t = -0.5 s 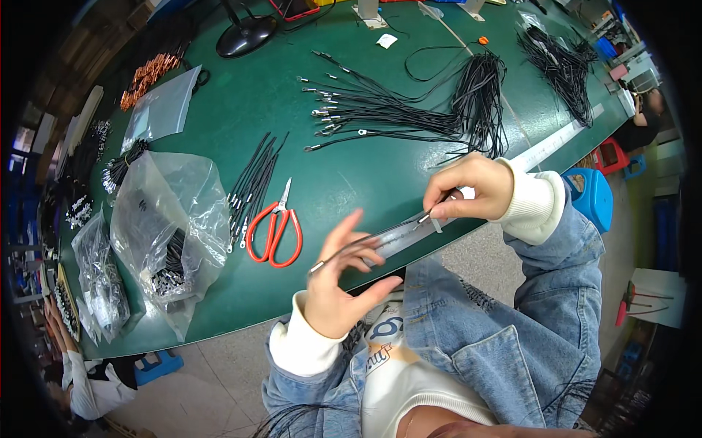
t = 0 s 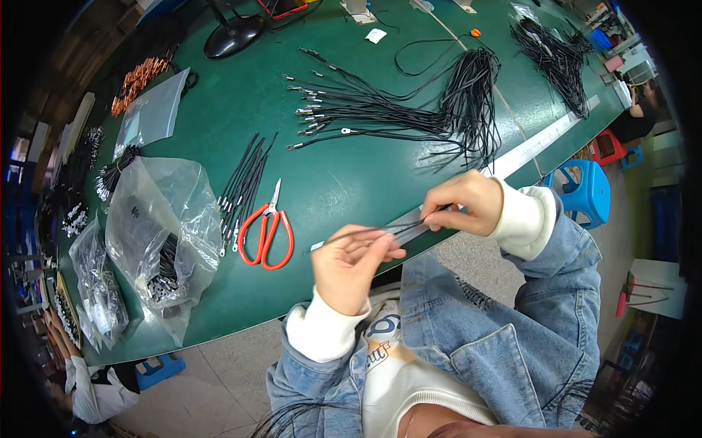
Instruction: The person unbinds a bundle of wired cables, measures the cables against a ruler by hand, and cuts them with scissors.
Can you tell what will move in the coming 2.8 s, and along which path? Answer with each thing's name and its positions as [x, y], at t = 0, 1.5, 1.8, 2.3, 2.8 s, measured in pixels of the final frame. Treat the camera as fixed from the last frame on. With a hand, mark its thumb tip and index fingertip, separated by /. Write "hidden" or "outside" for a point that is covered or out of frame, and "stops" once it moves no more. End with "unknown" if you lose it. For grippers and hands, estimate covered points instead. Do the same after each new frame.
short black cable with metal terminals: [371, 230] [420, 241] [411, 229] [409, 230] [404, 229]
left hand: [386, 240]/[385, 234] [416, 253]/[409, 247] [406, 241]/[402, 240] stops
right hand: [434, 226]/[429, 221] [429, 236]/[434, 237] [421, 225]/[422, 227] [424, 225]/[422, 227] [418, 218]/[419, 219]

